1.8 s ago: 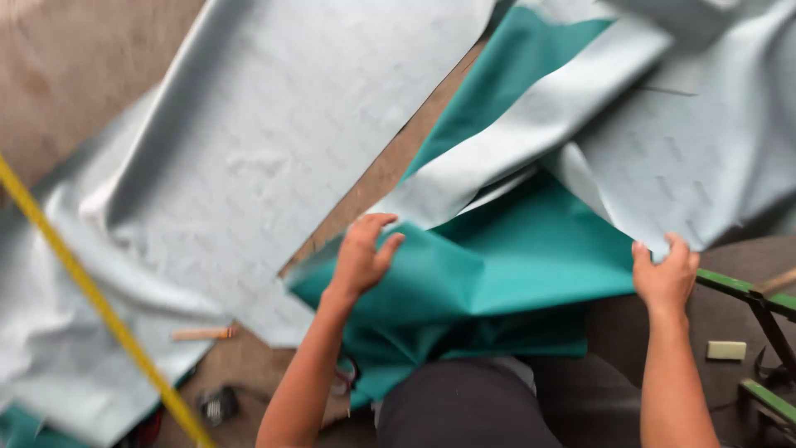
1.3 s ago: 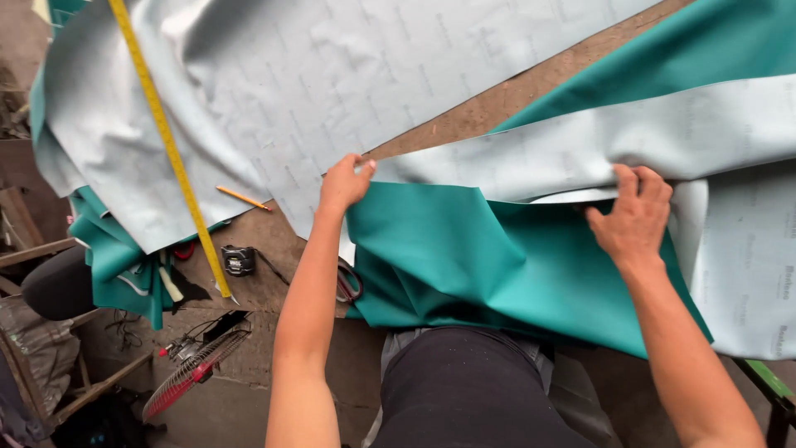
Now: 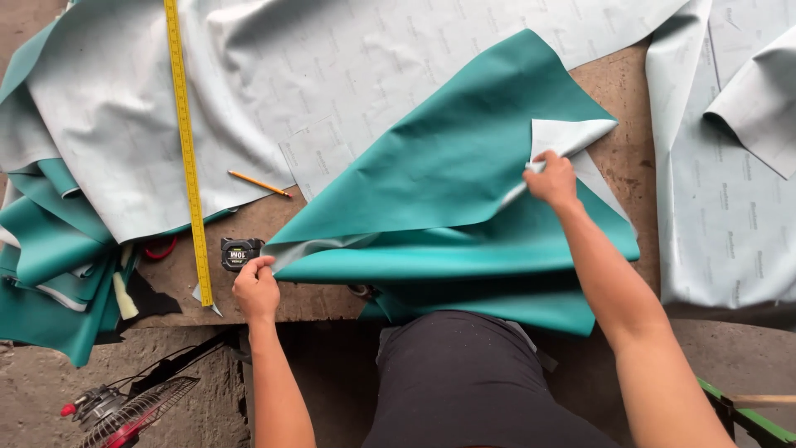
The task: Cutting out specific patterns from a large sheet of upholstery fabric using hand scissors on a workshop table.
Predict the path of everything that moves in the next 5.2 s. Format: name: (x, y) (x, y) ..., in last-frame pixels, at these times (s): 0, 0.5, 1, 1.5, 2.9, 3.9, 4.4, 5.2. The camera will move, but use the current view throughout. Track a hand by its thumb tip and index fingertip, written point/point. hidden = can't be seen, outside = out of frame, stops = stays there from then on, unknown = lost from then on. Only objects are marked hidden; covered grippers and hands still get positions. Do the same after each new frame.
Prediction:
teal upholstery fabric piece with pale grey backing: (466, 187) (475, 183) (480, 170) (576, 227) (579, 344) outside outside outside
left hand: (264, 269)/(274, 262) (271, 279)/(275, 260) (267, 257)/(264, 252) (390, 170)/(380, 157) (516, 289)/(503, 279) unknown
right hand: (526, 171)/(536, 163) (488, 150)/(497, 98) (568, 100)/(576, 98) outside (522, 274)/(530, 280) (769, 333)/outside unknown

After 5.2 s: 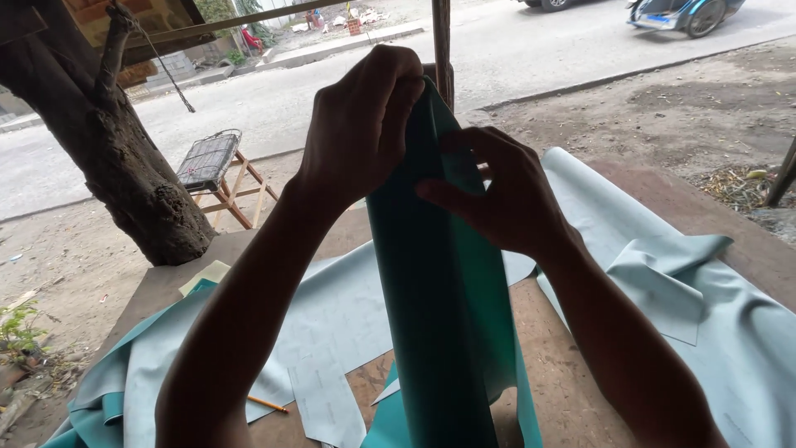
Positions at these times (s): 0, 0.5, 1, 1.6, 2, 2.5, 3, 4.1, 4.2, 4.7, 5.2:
teal upholstery fabric piece with pale grey backing: (442, 292) (414, 282) (393, 291) (397, 289) (397, 295) (395, 302) (396, 293) (394, 341) (401, 338) (380, 353) (390, 363)
left hand: (413, 81)/(410, 86) (376, 79)/(378, 84) (321, 101)/(322, 108) (324, 139)/(316, 133) (334, 145)/(324, 126) (317, 135)/(317, 140) (293, 130)/(296, 138) (389, 260)/(395, 267) (364, 266)/(377, 272) (407, 271)/(404, 277) (390, 263)/(392, 273)
right hand: (422, 186)/(434, 149) (414, 172)/(421, 158) (406, 236)/(434, 238) (431, 236)/(443, 207) (434, 239)/(440, 234) (423, 247)/(435, 238) (423, 237)/(431, 217) (445, 287)/(442, 286) (462, 286)/(447, 293) (431, 302)/(417, 255) (460, 315)/(444, 284)

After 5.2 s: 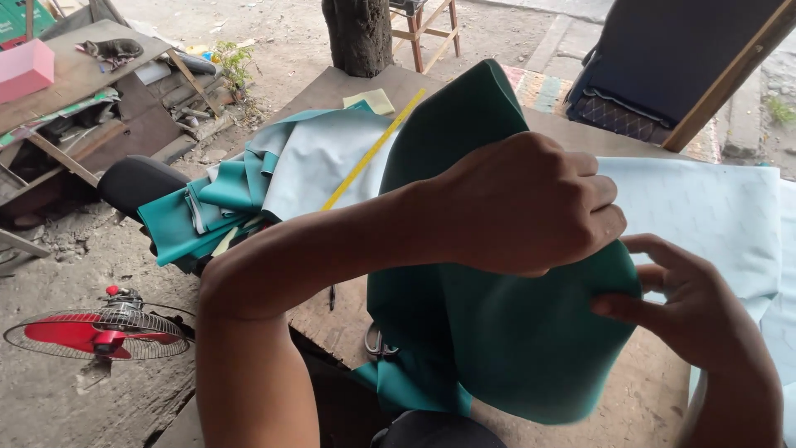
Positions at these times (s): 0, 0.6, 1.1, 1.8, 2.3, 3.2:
teal upholstery fabric piece with pale grey backing: (491, 299) (511, 271) (515, 253) (484, 230) (490, 232) (480, 240)
left hand: (577, 209)/(570, 222) (529, 150)/(556, 154) (523, 120)/(511, 123) (473, 86)/(465, 98) (442, 78)/(437, 91) (404, 85)/(394, 91)
right hand: (597, 305)/(602, 260) (612, 264)/(645, 264) (635, 258)/(721, 287) (632, 278)/(655, 303) (648, 270)/(668, 279) (637, 264)/(669, 291)

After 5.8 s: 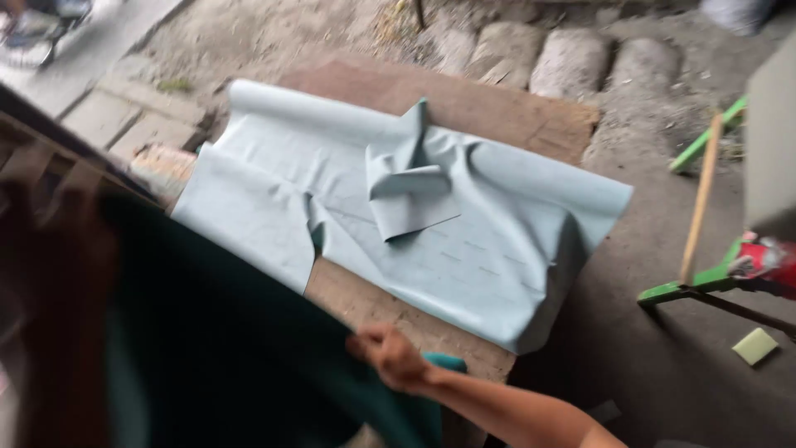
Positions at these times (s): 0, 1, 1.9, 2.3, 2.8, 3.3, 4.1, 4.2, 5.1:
teal upholstery fabric piece with pale grey backing: (224, 348) (351, 303) (228, 270) (306, 318) (367, 337) (365, 360) (358, 351) (359, 352) (369, 358)
left hand: (71, 186)/(95, 159) (413, 399)/(419, 402) unknown
right hand: (353, 339)/(373, 355) (396, 270)/(417, 266) (279, 144)/(276, 151) (391, 300)/(388, 304) (428, 340)/(427, 341) (417, 354)/(420, 356) (419, 358)/(423, 372) (418, 360)/(422, 374) (423, 355)/(435, 372)

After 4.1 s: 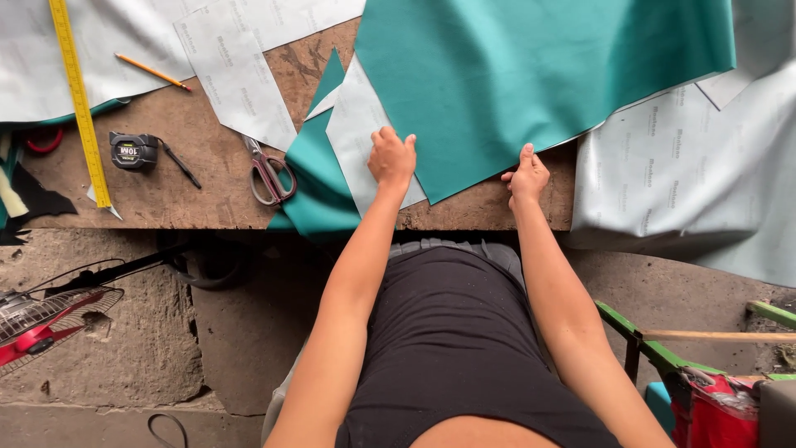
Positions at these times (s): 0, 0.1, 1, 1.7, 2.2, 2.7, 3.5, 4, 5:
teal upholstery fabric piece with pale grey backing: (510, 68) (508, 70) (505, 86) (502, 86) (516, 72) (538, 57) (538, 49) (539, 40) (532, 41)
left hand: (411, 137)/(391, 137) (409, 135)/(398, 137) (407, 138)/(386, 127) (495, 183)/(494, 168) (525, 155)/(524, 156) (526, 153)/(521, 160) (437, 170)/(412, 174) (428, 161)/(418, 171) (429, 161)/(417, 172)
right hand: (530, 143)/(514, 152) (531, 142)/(515, 153) (527, 145)/(513, 164) (531, 147)/(518, 162) (531, 145)/(527, 158) (547, 156)/(556, 143) (530, 154)/(536, 156) (528, 153)/(536, 153) (527, 157)/(526, 154)

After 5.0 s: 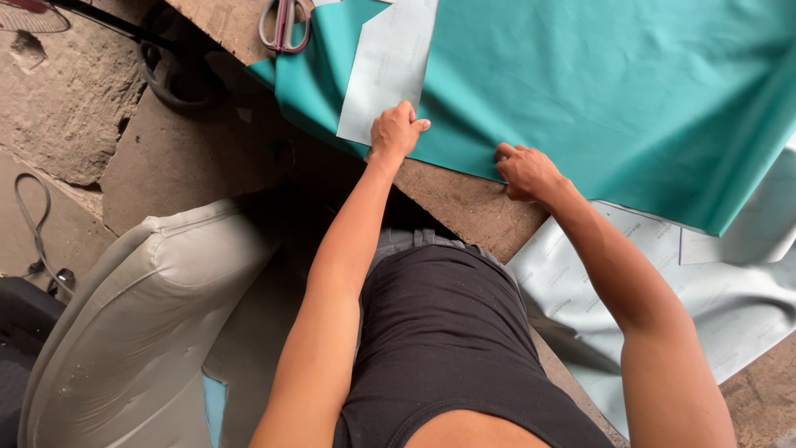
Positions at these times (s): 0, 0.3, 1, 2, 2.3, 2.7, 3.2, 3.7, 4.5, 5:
teal upholstery fabric piece with pale grey backing: (585, 87) (585, 84) (587, 41) (564, 66) (568, 72) (570, 78) (574, 81) (570, 105) (596, 106) (623, 105)
left hand: (428, 123)/(411, 125) (427, 123)/(410, 123) (407, 65)/(401, 64) (375, 94)/(372, 84) (379, 164)/(375, 150) (403, 161)/(398, 155) (401, 154)/(395, 154) (404, 160)/(391, 156) (423, 156)/(424, 165) (451, 161)/(444, 171)
right hand: (506, 184)/(508, 181) (452, 143)/(458, 122) (419, 122)/(425, 89) (416, 127)/(425, 94) (416, 125)/(426, 93) (417, 124)/(427, 93) (416, 122)/(427, 92) (565, 144)/(596, 125) (740, 216)/(741, 226) outside

